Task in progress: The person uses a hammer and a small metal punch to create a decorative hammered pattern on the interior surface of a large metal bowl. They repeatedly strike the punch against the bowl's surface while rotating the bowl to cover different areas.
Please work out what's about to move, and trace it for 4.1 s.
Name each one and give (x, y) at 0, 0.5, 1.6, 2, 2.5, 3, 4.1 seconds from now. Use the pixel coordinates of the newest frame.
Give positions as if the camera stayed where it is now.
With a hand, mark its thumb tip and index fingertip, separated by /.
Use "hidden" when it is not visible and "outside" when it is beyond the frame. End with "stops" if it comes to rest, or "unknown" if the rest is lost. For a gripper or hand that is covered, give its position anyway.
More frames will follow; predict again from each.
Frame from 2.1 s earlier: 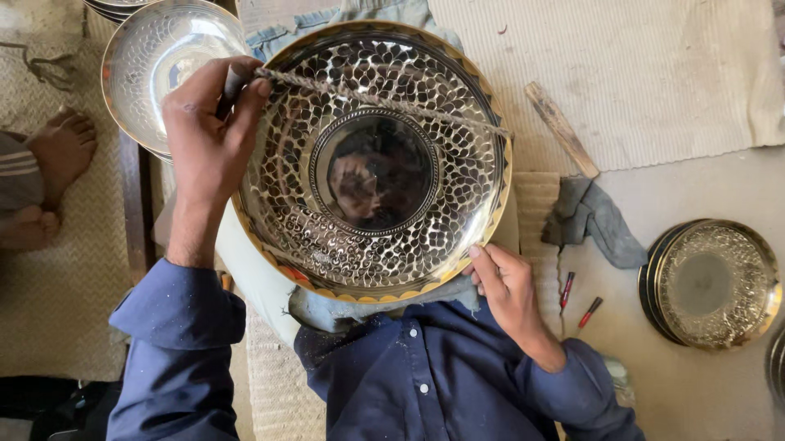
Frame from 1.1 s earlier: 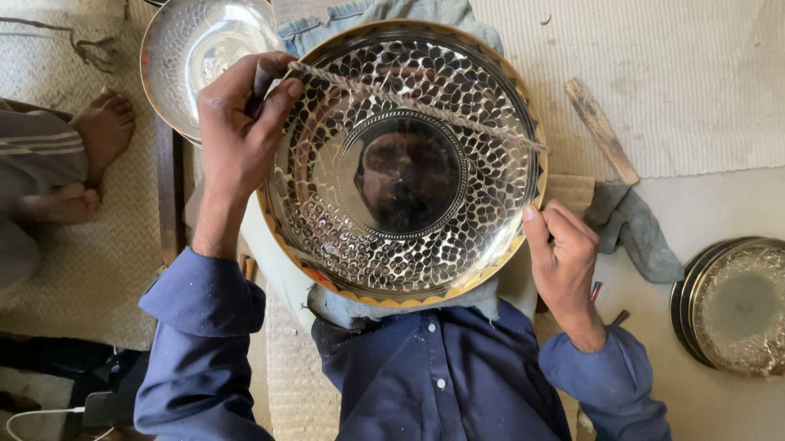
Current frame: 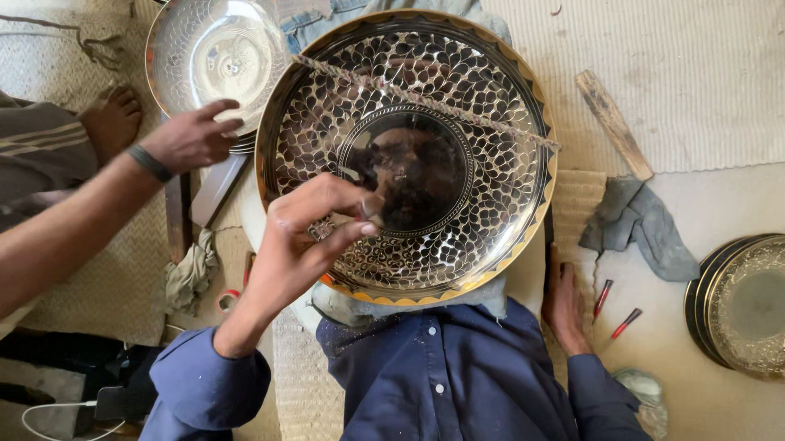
small metal punch with red tape: (367, 211) (377, 205) (394, 204) (400, 207) (400, 206) (397, 211) (392, 217)
dark wooden mallet bar: (548, 251) (691, 176) (522, 222) (604, 207) (519, 191) (526, 212) (534, 219)
left hand: (370, 222)/(374, 201) (387, 223)/(400, 186) (390, 227)/(395, 184) (394, 226)/(404, 191) (391, 226)/(411, 187) (389, 226)/(413, 187) (391, 228)/(409, 197)
right hand: (556, 283)/(556, 242) (616, 285)/(658, 228) (538, 268)/(572, 211) (564, 249)/(612, 213) (555, 241)/(540, 183) (558, 231)/(522, 179) (570, 230)/(534, 172)

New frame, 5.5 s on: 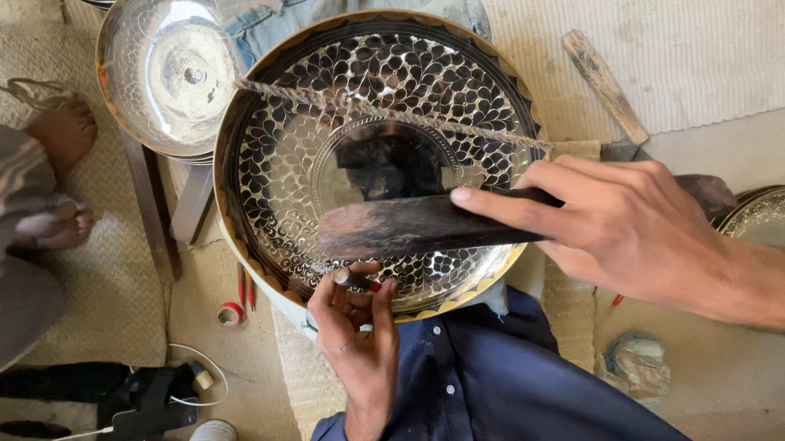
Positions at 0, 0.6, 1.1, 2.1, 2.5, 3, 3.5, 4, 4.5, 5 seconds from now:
dark wooden mallet bar: (521, 217) (540, 193) (493, 207) (499, 209) (513, 212) (528, 202) (526, 199) (502, 205) (513, 205) (529, 205)
right hand: (548, 232)/(467, 192) (540, 208)/(419, 198) (526, 201)/(404, 191) (532, 217)/(413, 185) (535, 215)/(406, 191) (531, 210)/(410, 202) (529, 220)/(416, 174) (530, 225)/(424, 171) (526, 214)/(418, 181) (535, 210)/(419, 185)

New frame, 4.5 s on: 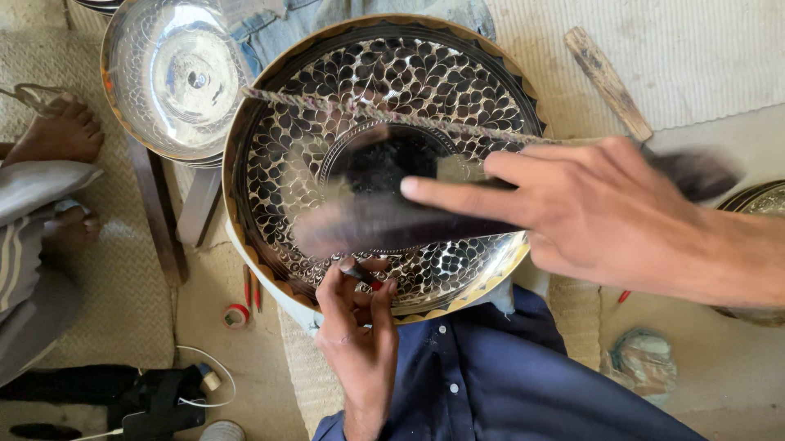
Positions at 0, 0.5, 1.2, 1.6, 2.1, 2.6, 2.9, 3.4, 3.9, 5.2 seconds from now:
small metal punch with red tape: (362, 274) (367, 280) (363, 278) (372, 268) (373, 260) (374, 258) (375, 259) (377, 261) (368, 260) (390, 251)
dark wooden mallet bar: (515, 205) (531, 204) (541, 201) (536, 207) (518, 208) (525, 208) (529, 212) (541, 213) (528, 207) (529, 239)
left hand: (385, 284)/(347, 261) (382, 283)/(343, 258) (380, 284)/(340, 259) (384, 280)/(354, 251) (388, 280)/(360, 249) (387, 280)/(362, 243) (388, 279)/(365, 241) (385, 283)/(369, 242) (379, 278)/(361, 242) (397, 269)/(387, 231)
right hand: (528, 212)/(419, 183) (537, 208)/(420, 186) (529, 203)/(411, 194) (564, 210)/(448, 182) (558, 221)/(470, 176) (566, 221)/(478, 170) (569, 219)/(475, 176) (568, 225)/(477, 167) (563, 215)/(484, 168) (548, 269)/(558, 212)

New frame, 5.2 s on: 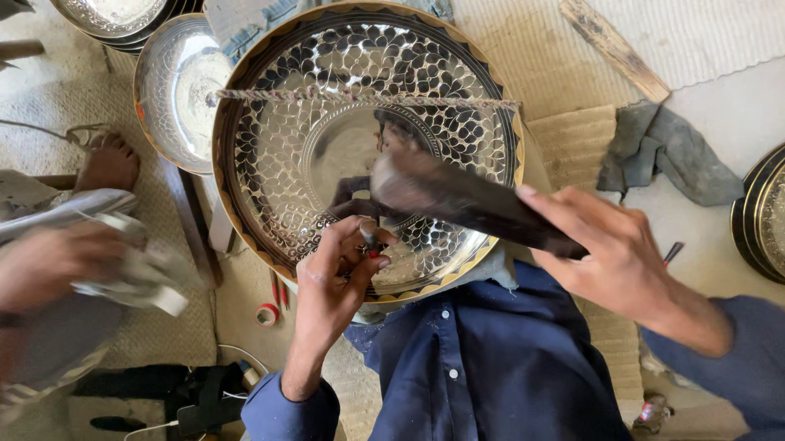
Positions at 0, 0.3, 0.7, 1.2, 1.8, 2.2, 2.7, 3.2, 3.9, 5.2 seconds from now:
dark wooden mallet bar: (509, 217) (551, 115) (499, 210) (502, 203) (524, 205) (522, 206) (506, 209) (500, 201) (519, 210) (518, 203)
right hand: (537, 248)/(530, 185) (528, 231)/(553, 150) (542, 233)/(485, 180) (559, 212)/(486, 178) (566, 204)/(477, 185) (562, 210)/(490, 184) (552, 227)/(485, 183) (536, 239)/(492, 174) (552, 215)/(474, 189) (563, 217)/(493, 176)

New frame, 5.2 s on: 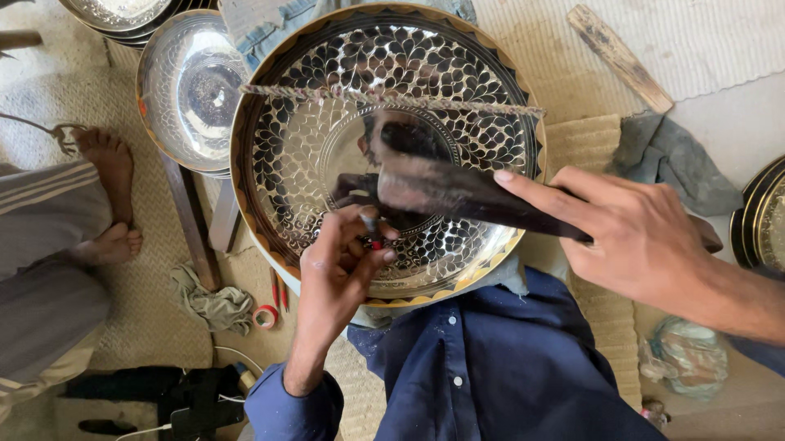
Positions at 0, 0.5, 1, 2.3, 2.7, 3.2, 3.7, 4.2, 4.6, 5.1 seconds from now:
small metal punch with red tape: (373, 230) (389, 238) (387, 233) (387, 237) (382, 234) (381, 232) (382, 233) (385, 232) stops
dark wooden mallet bar: (534, 208) (606, 118) (503, 194) (546, 212) (528, 210) (540, 213) (515, 178) (515, 211) (523, 215) (540, 214)
left hand: (388, 251)/(374, 213) (394, 256)/(387, 222) (392, 252)/(386, 215) (391, 252)/(392, 221) (388, 250)/(386, 219) (388, 248)/(379, 217) (388, 258)/(380, 219) (391, 257)/(384, 218) stops
right hand: (578, 224)/(510, 181) (569, 214)/(620, 126) (547, 238)/(515, 173) (576, 213)/(500, 185) (556, 215)/(512, 179) (556, 218)/(497, 191) (549, 219)/(538, 156) (556, 237)/(505, 187) (559, 230)/(512, 178) (572, 225)/(506, 188)

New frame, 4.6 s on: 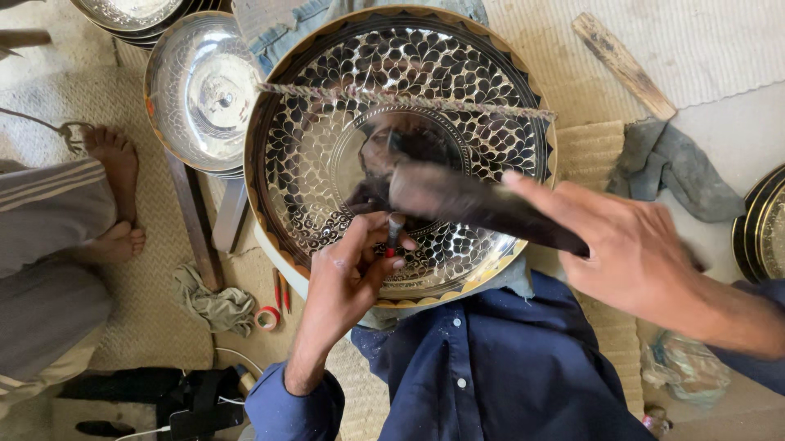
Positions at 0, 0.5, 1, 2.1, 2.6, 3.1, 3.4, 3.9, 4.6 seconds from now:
small metal punch with red tape: (394, 234) (394, 239) (389, 232) (402, 235) (401, 235) (402, 232) (400, 230) (366, 214) (419, 210)
dark wooden mallet bar: (530, 218) (546, 217) (523, 198) (531, 221) (547, 227) (531, 205) (537, 193) (573, 198) (686, 145)
left hand: (397, 258)/(393, 217) (398, 259)/(394, 219) (396, 254)/(392, 220) (401, 262)/(403, 222) (395, 258)/(402, 220) (398, 259)/(405, 220) (397, 258)/(399, 220) (384, 231)/(373, 198) (426, 229)/(420, 198)
right hand: (565, 234)/(520, 181) (577, 229)/(513, 192) (568, 234)/(535, 166) (574, 262)/(536, 186) (588, 254)/(520, 196) (573, 248)/(538, 170) (585, 229)/(556, 160) (562, 233)/(607, 173) (595, 219)/(665, 162)

